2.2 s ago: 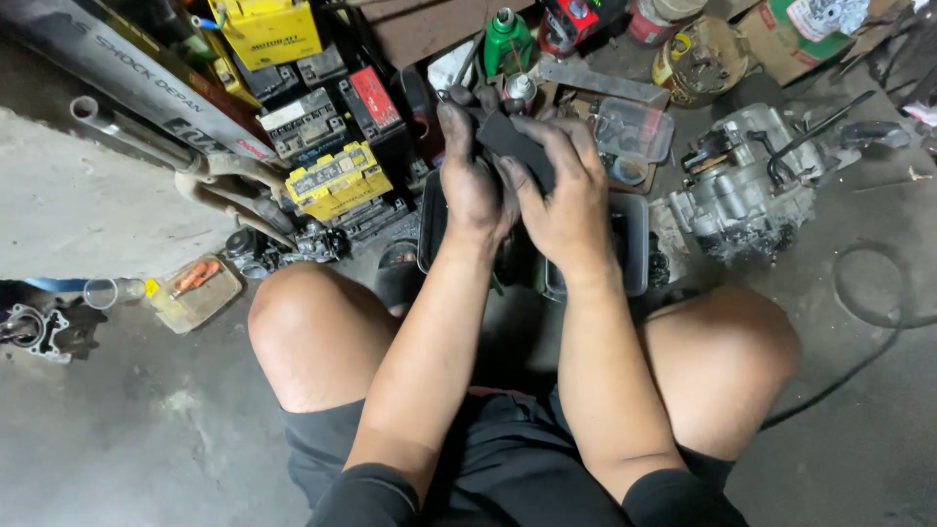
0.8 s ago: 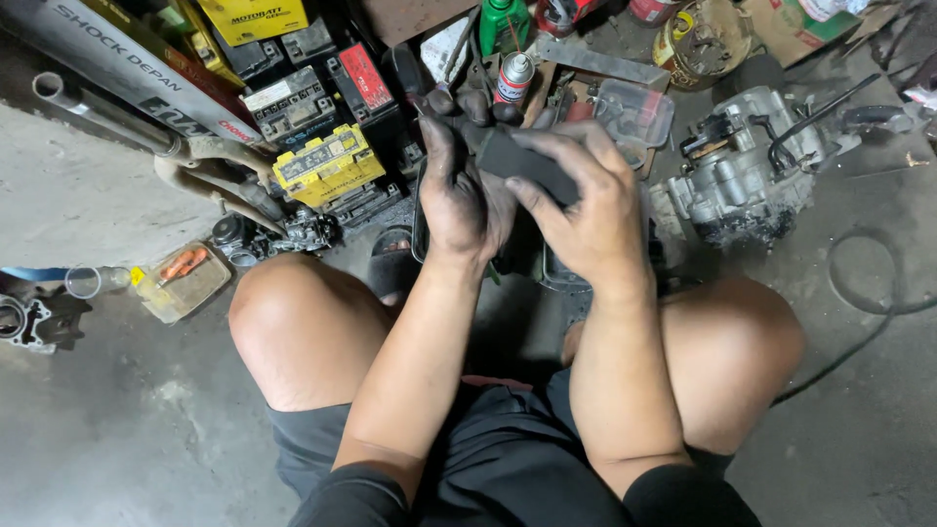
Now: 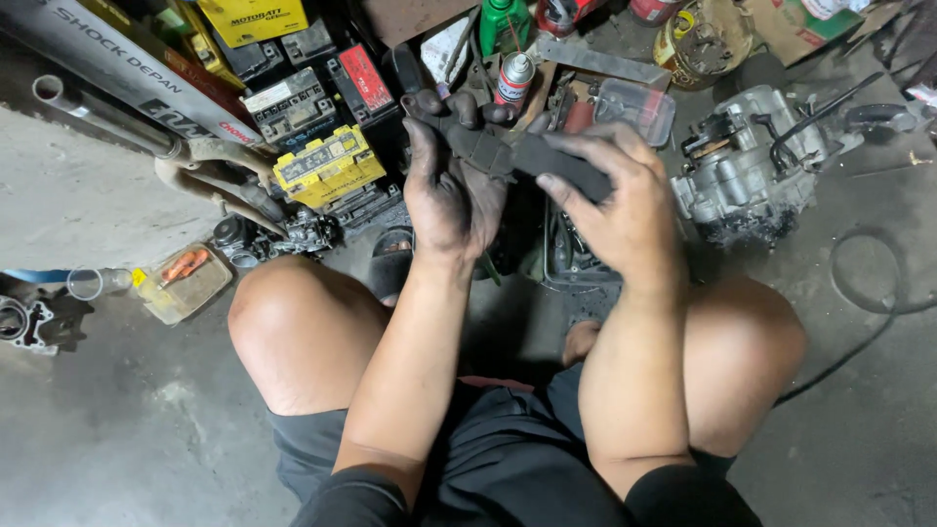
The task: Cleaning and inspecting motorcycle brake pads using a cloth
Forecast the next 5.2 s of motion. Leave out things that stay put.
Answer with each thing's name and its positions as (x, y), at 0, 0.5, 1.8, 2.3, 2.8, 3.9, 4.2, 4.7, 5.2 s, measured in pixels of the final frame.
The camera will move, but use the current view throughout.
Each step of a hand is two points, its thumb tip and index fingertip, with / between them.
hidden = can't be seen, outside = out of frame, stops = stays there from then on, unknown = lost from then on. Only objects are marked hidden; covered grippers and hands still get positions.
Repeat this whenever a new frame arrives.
black-handled wire brush: (562, 167) (564, 171) (541, 180) (562, 159) (547, 173) (596, 145) (601, 144) (583, 144) (563, 137)
dark motorcycle brake pad: (477, 146) (490, 148) (497, 151) (507, 160) (498, 163) (519, 146) (514, 142) (503, 158) (504, 158)
left hand: (410, 121)/(436, 111) (434, 115)/(463, 111) (462, 108)/(486, 104) (472, 116)/(483, 101) (468, 112)/(500, 109) (527, 139)/(507, 118) (477, 140)/(498, 104) (466, 122)/(495, 114) (457, 122)/(483, 133)
right hand: (543, 177)/(553, 137) (541, 179)/(551, 137) (524, 193)/(528, 153) (539, 161)/(549, 123) (530, 185)/(537, 145) (553, 152)/(550, 159) (550, 152)/(551, 161) (559, 149)/(583, 124) (557, 158)/(574, 111)

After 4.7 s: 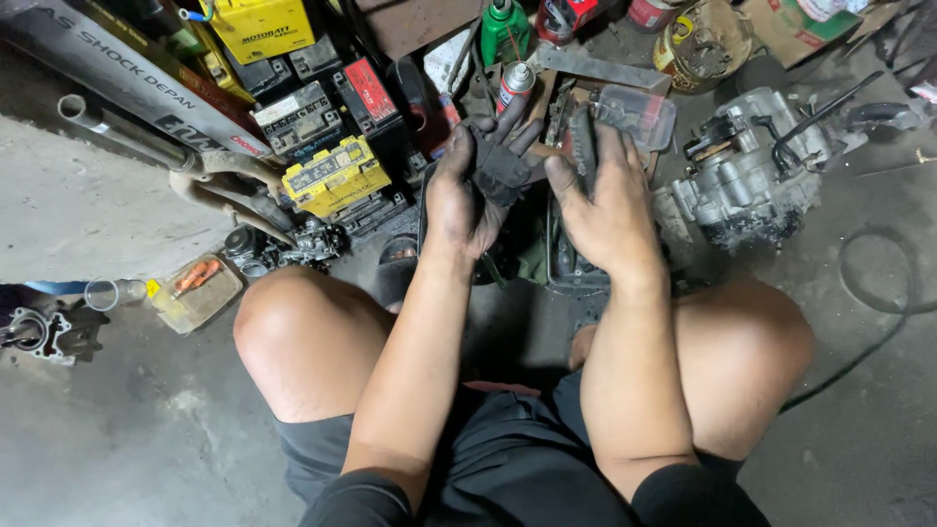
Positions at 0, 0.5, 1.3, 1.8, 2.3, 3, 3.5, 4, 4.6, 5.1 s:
black-handled wire brush: (581, 146) (562, 140) (530, 152) (510, 164) (542, 152) (527, 158) (542, 149) (543, 150) (517, 158) (542, 162)
dark motorcycle brake pad: (504, 162) (505, 162) (493, 149) (479, 151) (496, 152) (487, 150) (494, 149) (494, 152) (490, 162) (498, 160)
left hand: (467, 128)/(495, 120) (459, 128)/(483, 139) (456, 137)/(471, 132) (454, 138)/(464, 134) (451, 132)/(467, 131) (451, 133)/(466, 131) (441, 131)/(462, 126) (444, 119)/(466, 115) (456, 125)/(476, 122) (455, 122)/(478, 122)
right hand: (557, 152)/(580, 127) (556, 161)/(572, 115) (518, 173)/(544, 135) (506, 185)/(515, 136) (533, 170)/(551, 128) (517, 177)/(530, 125) (535, 172)/(547, 131) (535, 171)/(544, 126) (517, 179)/(518, 137) (542, 181)/(541, 141)

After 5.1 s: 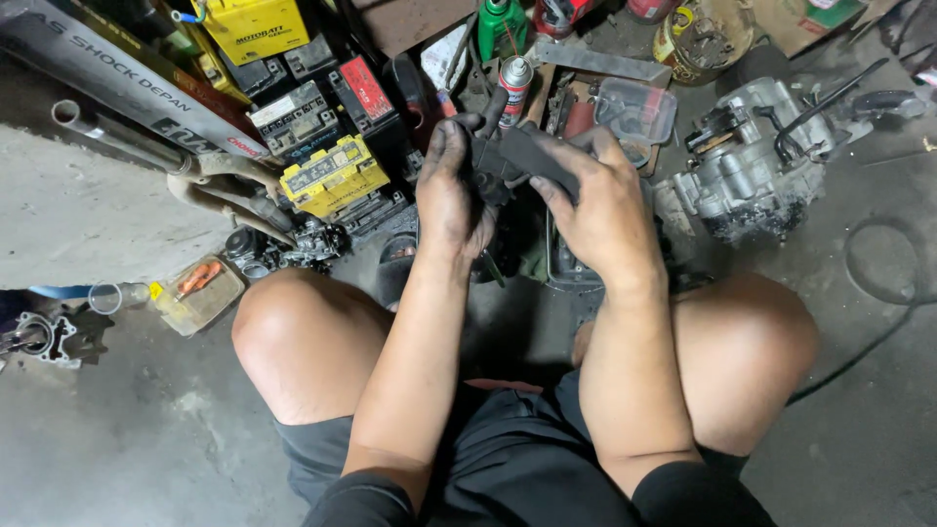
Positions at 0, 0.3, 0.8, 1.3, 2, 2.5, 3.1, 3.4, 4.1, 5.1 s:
black-handled wire brush: (539, 161) (518, 164) (527, 191) (519, 175) (548, 175) (563, 152) (581, 142) (575, 125) (532, 141) (541, 129)
dark motorcycle brake pad: (495, 160) (489, 173) (493, 167) (487, 164) (491, 168) (505, 170) (513, 141) (511, 143) (498, 136) (505, 136)
dark motorcycle brake pad: (490, 190) hidden hidden hidden hidden hidden hidden (470, 161) (456, 161) (460, 166)
left hand: (450, 123)/(474, 122) (462, 129)/(481, 127) (464, 119)/(484, 119) (472, 128)/(491, 128) (457, 120)/(478, 121) (481, 115)/(505, 122) (522, 134)/(517, 141) (521, 139)/(509, 140) (503, 128)/(489, 139) (503, 127)/(493, 144)
right hand: (538, 180)/(537, 140) (521, 182)/(514, 143) (532, 203)/(518, 177) (524, 194)/(514, 156) (552, 193)/(545, 158) (532, 173)/(546, 156) (545, 161)/(544, 156) (588, 134)/(585, 94) (526, 167)/(547, 114) (524, 150)/(559, 109)

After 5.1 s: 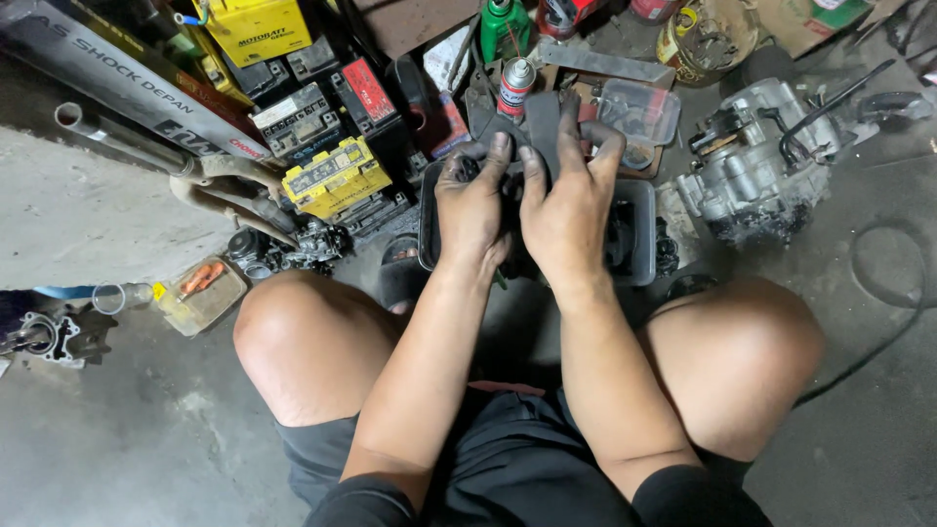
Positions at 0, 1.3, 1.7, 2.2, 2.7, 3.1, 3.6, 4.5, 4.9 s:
black-handled wire brush: (543, 132) (529, 134) (532, 128) (536, 131) (569, 124) (542, 151) (567, 142) stops
dark motorcycle brake pad: (507, 139) (486, 123) (490, 119) (498, 119) (528, 146) (534, 181) (529, 164) stops
dark motorcycle brake pad: (461, 168) (455, 161) (460, 162) (464, 157) (483, 169) (490, 172) (491, 178) (497, 178) (490, 173)
left hand: (504, 130)/(495, 146) (489, 124)/(483, 140) (493, 124)/(486, 141) (512, 124)/(500, 137) (534, 159)/(525, 160) (533, 172)/(532, 153) (531, 180)/(517, 164) (548, 171)/(531, 170) (535, 170)/(526, 168)
right hand: (526, 153)/(562, 112) (514, 161)/(549, 113) (517, 155)/(552, 101) (528, 155)/(552, 100) (560, 142)/(587, 78) (543, 169)/(549, 108) (565, 160)/(569, 122) (558, 153)/(563, 113) (559, 150)/(570, 108)

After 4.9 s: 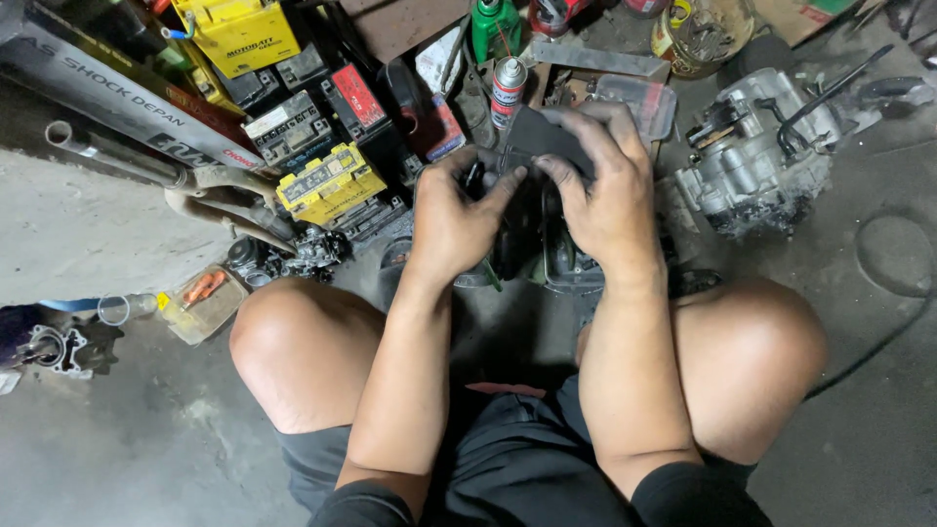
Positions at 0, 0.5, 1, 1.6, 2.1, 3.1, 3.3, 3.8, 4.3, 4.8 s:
black-handled wire brush: (550, 142) (577, 127) (539, 155) (572, 133) (550, 140) (577, 149) (582, 157) (614, 146) (580, 126) (555, 149)
dark motorcycle brake pad: (512, 161) (512, 157) (508, 170) (513, 158) (518, 169) (517, 172) (522, 174) (519, 146) (500, 144) (499, 141)
left hand: (517, 174)/(509, 172) (512, 174)/(503, 172) (509, 169)/(501, 170) (514, 175)/(505, 176) (516, 180)/(505, 181) (515, 190)/(506, 169) (521, 199)/(512, 178) (559, 172)/(539, 158) (514, 153)/(502, 139) (517, 154)/(505, 145)
right hand: (539, 153)/(547, 112) (559, 138)/(583, 95) (528, 168)/(534, 123) (562, 146)/(574, 106) (540, 153)/(551, 113) (541, 166)/(550, 127) (538, 167)/(546, 156) (563, 138)/(572, 131) (539, 166)/(565, 116) (543, 164)/(575, 93)

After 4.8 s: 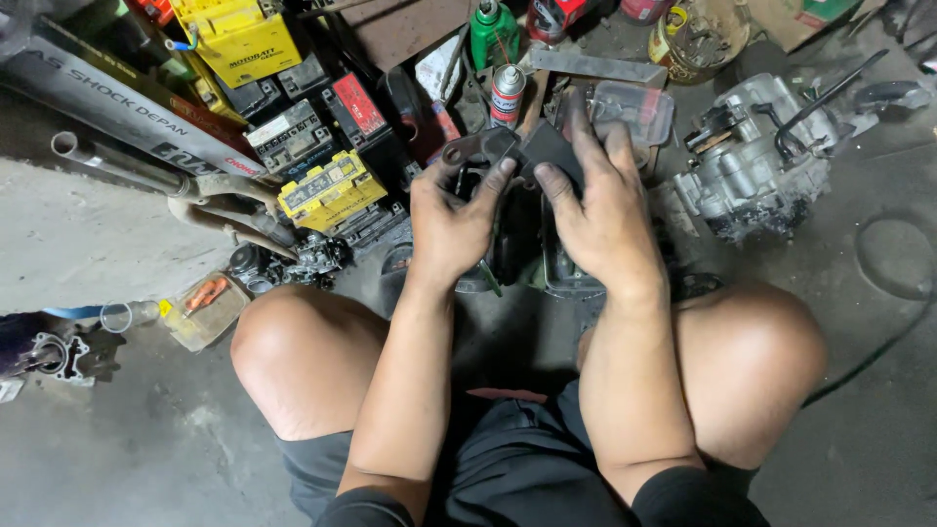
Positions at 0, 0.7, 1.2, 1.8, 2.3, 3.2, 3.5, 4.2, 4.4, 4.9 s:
black-handled wire brush: (553, 154) (540, 171) (575, 150) (588, 162) (601, 149) (576, 121) (556, 120) (609, 167) (583, 169) (553, 132)
dark motorcycle brake pad: (498, 146) (505, 155) (519, 165) (535, 154) (540, 164) (536, 137) (519, 132) (520, 168) (521, 175) (513, 153)
dark motorcycle brake pad: (466, 181) (470, 188) (475, 189) (442, 179) hidden hidden hidden hidden hidden hidden
left hand: (515, 159)/(503, 151) (530, 176)/(516, 164) (532, 183)/(522, 172) (485, 158)/(486, 173) (519, 168)/(523, 205) (508, 159)/(524, 181) (487, 152)/(506, 176) (470, 140)/(491, 184) (478, 145)/(494, 167) (469, 145)/(481, 166)
right hand: (542, 169)/(572, 99) (532, 184)/(549, 120) (547, 159)/(542, 140) (548, 169)/(554, 161) (563, 161)/(571, 141) (564, 147)/(589, 87) (553, 151)/(569, 85) (547, 170)/(565, 158) (549, 162)/(549, 154) (549, 153)/(577, 90)

